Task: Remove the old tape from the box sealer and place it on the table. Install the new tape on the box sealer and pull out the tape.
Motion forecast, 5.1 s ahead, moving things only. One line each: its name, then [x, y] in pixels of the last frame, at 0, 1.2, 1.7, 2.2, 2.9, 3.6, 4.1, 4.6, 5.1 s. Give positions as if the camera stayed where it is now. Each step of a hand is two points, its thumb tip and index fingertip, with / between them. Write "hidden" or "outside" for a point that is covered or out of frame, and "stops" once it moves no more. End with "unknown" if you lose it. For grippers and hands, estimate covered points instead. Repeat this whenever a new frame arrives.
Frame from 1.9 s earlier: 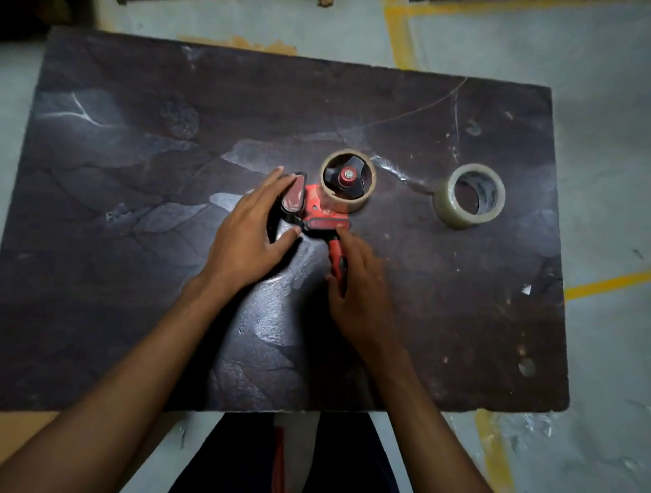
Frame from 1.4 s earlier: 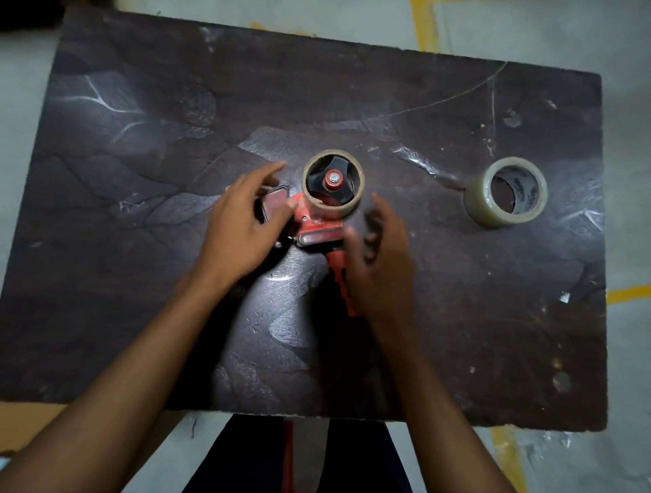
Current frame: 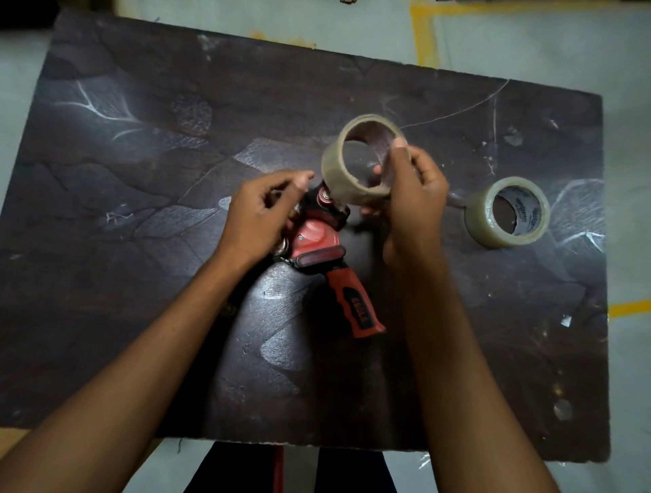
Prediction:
red and black tape dispenser: [317, 242] [332, 257] [331, 255] [328, 258] [330, 258] [327, 260] [321, 257] stops
thin, nearly used-up tape roll: [364, 159] [343, 126] stops
full clear tape roll: [508, 211] [509, 212] [432, 190] [359, 188] [350, 203] [344, 209] [344, 210] [343, 213] [341, 213]
left hand: [302, 175]/[315, 173] [341, 218]/[334, 193] [325, 204]/[329, 194] [295, 250]/[286, 226] [296, 282]/[289, 260] [303, 274]/[291, 273] [302, 277]/[291, 276] [276, 282]/[290, 271] [233, 267]/[263, 263]
right hand: [391, 144]/[379, 157] [484, 238]/[497, 224] [446, 234]/[451, 222] [378, 228]/[376, 214] [357, 243]/[367, 227] [334, 240]/[338, 170] [336, 239]/[341, 170] [331, 252]/[327, 182] [326, 252]/[327, 183]

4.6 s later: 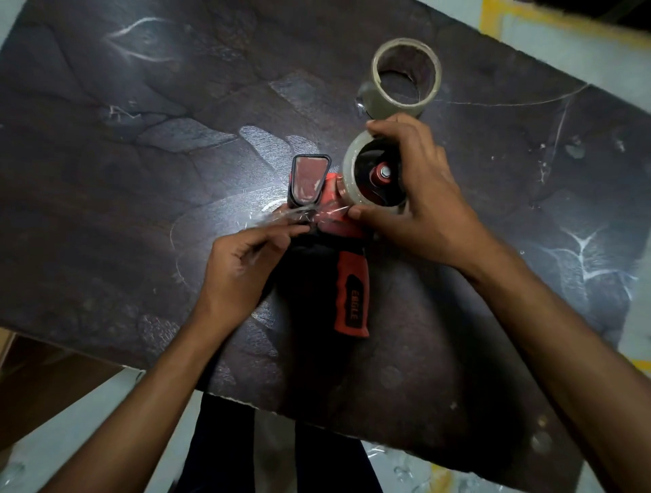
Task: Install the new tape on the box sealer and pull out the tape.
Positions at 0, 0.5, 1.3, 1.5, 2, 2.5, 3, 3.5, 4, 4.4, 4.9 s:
left hand: [285, 230]/[304, 222] [241, 200]/[275, 205] [303, 231]/[296, 208] [301, 231]/[294, 221] [272, 213]/[279, 219] [257, 223]/[266, 235] [262, 208]/[245, 167] [326, 229]/[320, 152] [317, 227]/[311, 147] [313, 219]/[294, 139] [297, 208]/[291, 204]
right hand: [354, 212]/[370, 134] [349, 211]/[370, 135] [348, 209]/[372, 131] [349, 208]/[373, 132] [347, 208]/[372, 134] [344, 209]/[366, 138] [338, 208]/[363, 134] [337, 201]/[388, 128] [332, 247]/[358, 244] [331, 237]/[316, 255] [335, 243]/[352, 263]

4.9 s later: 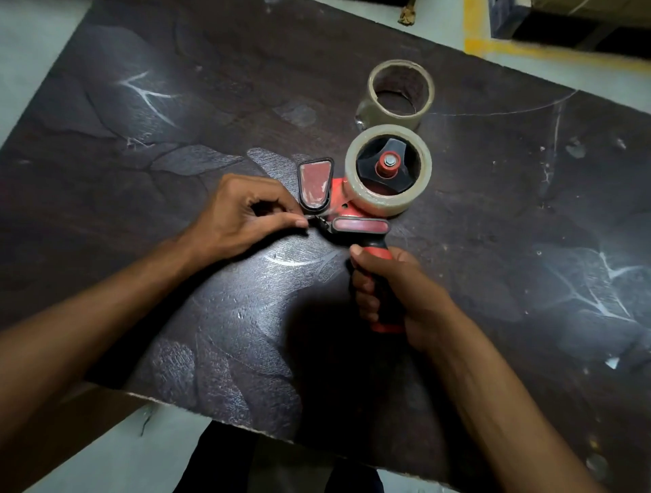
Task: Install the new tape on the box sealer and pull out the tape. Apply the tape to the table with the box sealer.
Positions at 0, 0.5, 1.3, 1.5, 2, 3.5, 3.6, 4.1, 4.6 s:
red and black tape dispenser: [355, 217] [397, 237] [394, 254] [389, 259] [400, 297] outside outside outside outside
full clear tape roll: [388, 168] [435, 182] [425, 197] [412, 198] [416, 228] outside outside outside outside
left hand: [305, 219]/[299, 216] [275, 203]/[308, 208] [283, 268]/[310, 219] [292, 270]/[312, 223] [295, 291]/[320, 235] outside outside outside outside
right hand: [346, 251]/[364, 269] [386, 270]/[405, 282] [372, 293]/[392, 299] [375, 290]/[388, 301] [404, 337]/[408, 343] outside outside outside outside

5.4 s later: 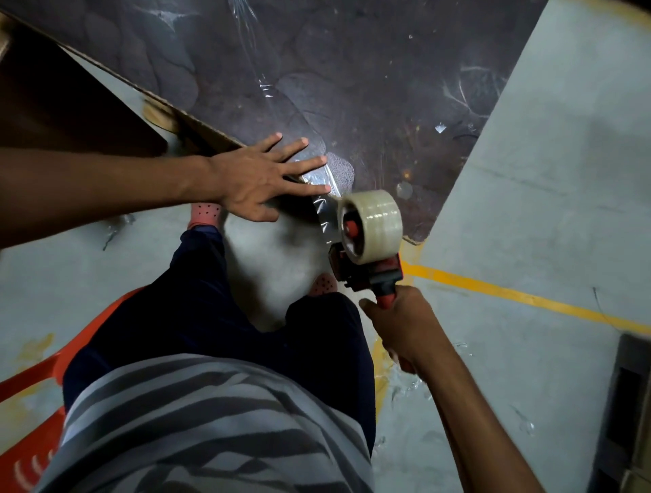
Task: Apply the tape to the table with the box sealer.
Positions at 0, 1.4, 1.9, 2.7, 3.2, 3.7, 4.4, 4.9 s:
red and black tape dispenser: [374, 269] [371, 302] [363, 269] [371, 297] [361, 274] [372, 296] [364, 277] [363, 275]
full clear tape roll: [369, 226] [381, 263] [372, 228] [381, 255] [372, 232] [386, 254] [376, 235] [369, 234]
left hand: [277, 215]/[330, 183] [292, 229]/[331, 181] stops
right hand: [363, 298]/[378, 315] [358, 321]/[369, 339] [349, 293]/[358, 312] [355, 314]/[366, 330] [346, 295]/[353, 314] [353, 316]/[362, 333] [352, 305]/[361, 321] [349, 297]/[359, 315]

